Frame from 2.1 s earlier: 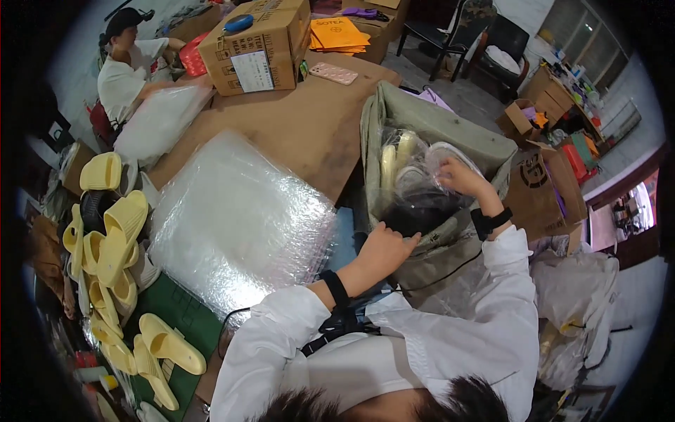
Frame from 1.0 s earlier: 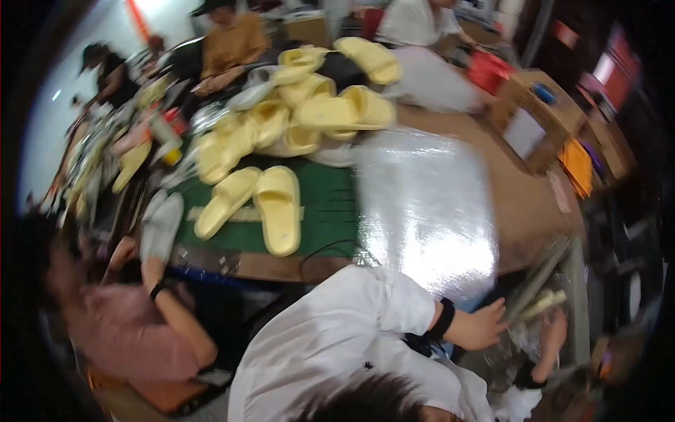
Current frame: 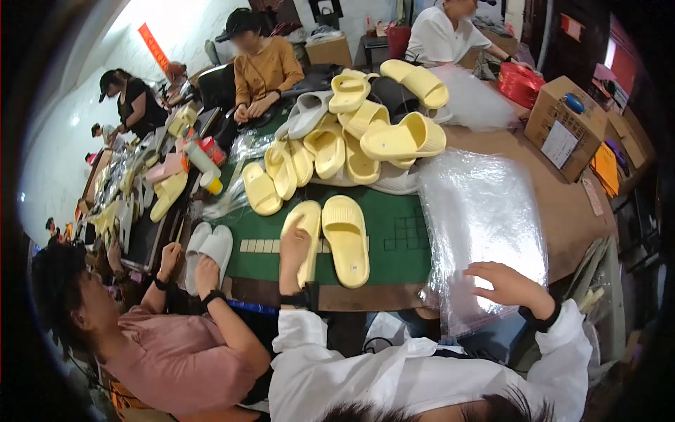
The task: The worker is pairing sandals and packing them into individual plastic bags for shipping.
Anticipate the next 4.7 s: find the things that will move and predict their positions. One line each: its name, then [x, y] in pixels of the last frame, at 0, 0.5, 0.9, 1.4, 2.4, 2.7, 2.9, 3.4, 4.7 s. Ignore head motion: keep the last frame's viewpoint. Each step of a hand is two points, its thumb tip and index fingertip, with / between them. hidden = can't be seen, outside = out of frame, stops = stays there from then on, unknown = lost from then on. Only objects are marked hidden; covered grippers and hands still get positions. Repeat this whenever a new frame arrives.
pair of yellow sandals: [325, 238] [334, 238] [375, 249] stops
pair of yellow sandals: [270, 179] [270, 179] [270, 179] [266, 180] [423, 105] [518, 189] [494, 255] [497, 260] [513, 233]
left hand: [306, 237]/[302, 217] [332, 228]/[322, 211] [349, 211]/[340, 195] [272, 210]/[265, 209] [395, 155]/[414, 135] [488, 213]/[494, 202] [460, 245]/[464, 238] [453, 245]/[456, 239] [457, 316]/[469, 297]
right hand: [475, 293]/[468, 273] [462, 292]/[462, 266] [464, 290]/[466, 263] [453, 297]/[460, 264] [448, 294]/[455, 262] [450, 292]/[456, 262] [451, 341]/[446, 312] [520, 304]/[525, 284] [520, 236]/[521, 222]

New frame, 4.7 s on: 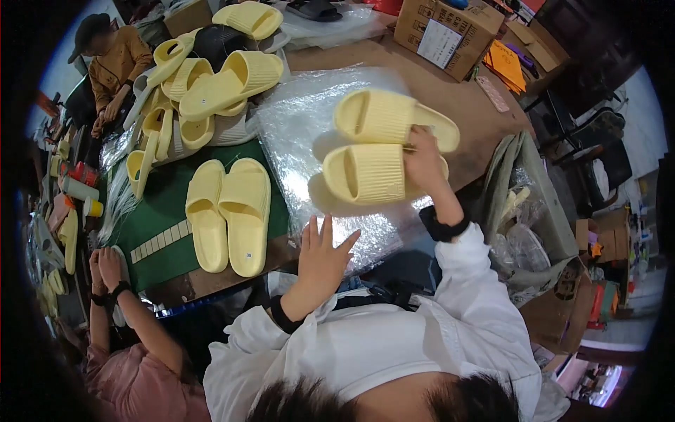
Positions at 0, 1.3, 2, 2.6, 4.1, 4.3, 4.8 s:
pair of yellow sandals: [388, 148] [430, 246] [428, 259] [426, 255] [420, 216] [430, 225] [420, 215]
clear plastic bag: [337, 164] [337, 164] [355, 154] [356, 155] stops
left hand: [349, 256]/[355, 233] [345, 227]/[340, 199] [349, 224]/[352, 210] [353, 230]/[357, 222] [379, 224]/[388, 207] [365, 215]/[369, 204] [383, 229]/[391, 213]
right hand: [396, 149]/[393, 134] [443, 250]/[433, 236] [441, 260]/[431, 247] [441, 259]/[432, 245] [416, 234]/[421, 220] [436, 229]/[441, 221] [416, 230]/[422, 211]

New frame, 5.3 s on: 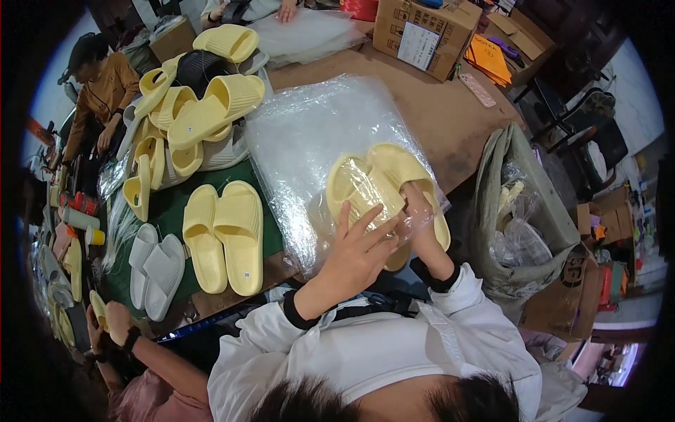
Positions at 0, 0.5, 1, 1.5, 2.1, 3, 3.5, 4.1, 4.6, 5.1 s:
pair of yellow sandals: [386, 200] [387, 181] [376, 182] [366, 173] [345, 172] [347, 157] [356, 165] [443, 127] [452, 137] [452, 137]
clear plastic bag: [340, 169] [353, 164] [349, 161] [353, 164] [342, 166] [343, 162] [357, 172] [451, 132] [455, 145] [455, 145]
left hand: [388, 253]/[397, 239] [388, 268]/[396, 261] [357, 256]/[369, 229] [354, 255]/[366, 231] [315, 225]/[292, 204] [335, 247]/[319, 204] [348, 243]/[337, 209] [214, 241]/[191, 227] [211, 250]/[196, 235] [237, 242]/[226, 228]
right hand: [397, 210]/[400, 195] [382, 198]/[388, 185] [378, 191]/[385, 184] [359, 190]/[368, 169] [350, 239]/[345, 202] [371, 207]/[375, 186] [376, 216]/[352, 215] [454, 155]/[456, 144] [370, 218]/[371, 187] [343, 245]/[338, 222]

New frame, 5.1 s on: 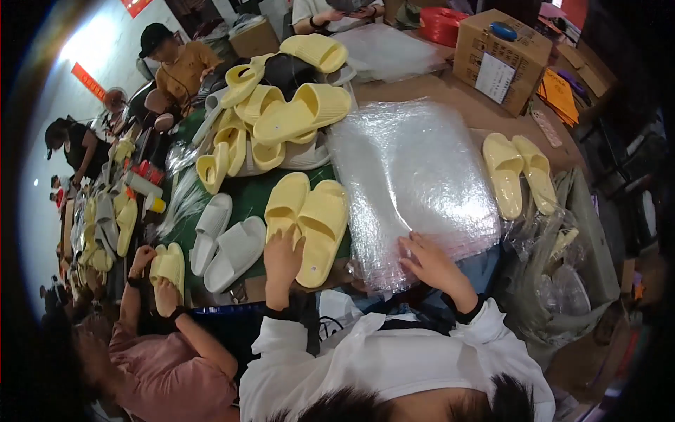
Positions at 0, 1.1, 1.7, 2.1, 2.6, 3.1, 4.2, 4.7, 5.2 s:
pair of yellow sandals: [306, 224] [320, 221] [451, 195] [444, 191] [428, 179] [455, 299] [452, 251] [453, 217] [454, 198]
clear plastic bag: [413, 190] [413, 190] [413, 190] [413, 190] [413, 190] [416, 184] [420, 184] [430, 178] [432, 190]
left hand: [302, 241]/[294, 226] [276, 228]/[273, 214] [419, 243]/[412, 241] [405, 284]/[410, 269] [411, 282]/[414, 262] [404, 250]/[404, 218] [423, 269]/[436, 256] [436, 305]/[461, 299] [444, 310]/[463, 301]
right hand: [403, 263]/[403, 241] [388, 264]/[384, 239] [401, 280]/[400, 263] [414, 218]/[417, 199] [425, 203]/[430, 185] [464, 315]/[445, 299] [436, 270]/[442, 257] [437, 249]/[440, 233] [437, 235]/[436, 213]

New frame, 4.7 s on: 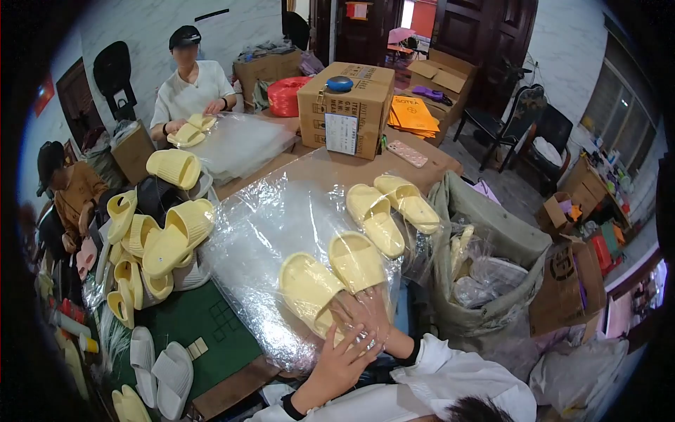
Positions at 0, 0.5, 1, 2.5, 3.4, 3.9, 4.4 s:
pair of yellow sandals: [337, 283] [333, 265] [311, 274] stops
clear plastic bag: [301, 258] [305, 270] [298, 271] [301, 269] [303, 268] [309, 265] [294, 272]
single yellow sandal: hidden hidden [118, 383] [118, 383] outside outside outside
left hand: [363, 361]/[381, 346] [372, 362]/[383, 348] [337, 350]/[332, 350] [256, 388]/[228, 374] outside outside outside
right hand: [340, 313]/[335, 299] [335, 301]/[324, 283] [354, 311]/[354, 283] [362, 296]/[360, 275] [363, 292]/[356, 268] [364, 293]/[353, 266] [330, 336]/[309, 318]

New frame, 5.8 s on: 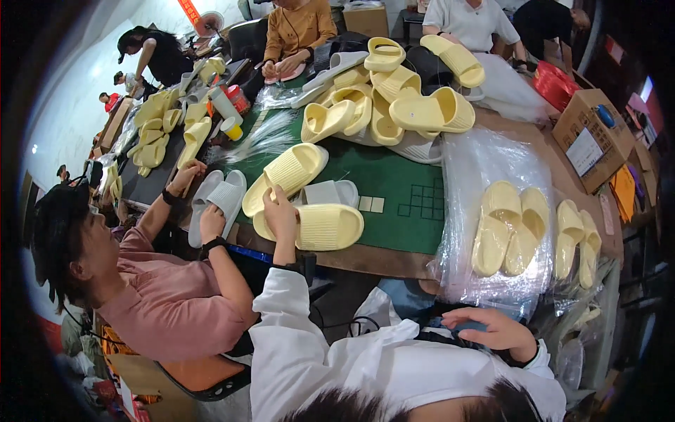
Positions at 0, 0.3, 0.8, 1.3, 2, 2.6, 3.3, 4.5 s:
single yellow sandal: [311, 227] [311, 232] [301, 183] [258, 139] [295, 141] stops
single yellow sandal: [287, 177] [287, 177] [279, 149] [228, 145] [254, 152] stops
pair of light gray sandals: [327, 196] [327, 196] [327, 196] [327, 196] [310, 194] [359, 177] [368, 188] [368, 188]
left hand: [281, 185]/[272, 188] [321, 215]/[279, 191] [280, 165]/[284, 153] [246, 122]/[248, 124] [314, 179]/[282, 171] [357, 159]/[324, 161] [527, 282]/[544, 278] [469, 280]/[493, 253]
right hand: [462, 335]/[449, 314] [457, 333]/[444, 312] [456, 330]/[445, 310] [461, 338]/[448, 317] [478, 351]/[467, 330] [485, 339]/[481, 314] [427, 314]/[436, 281] [483, 279]/[504, 250]

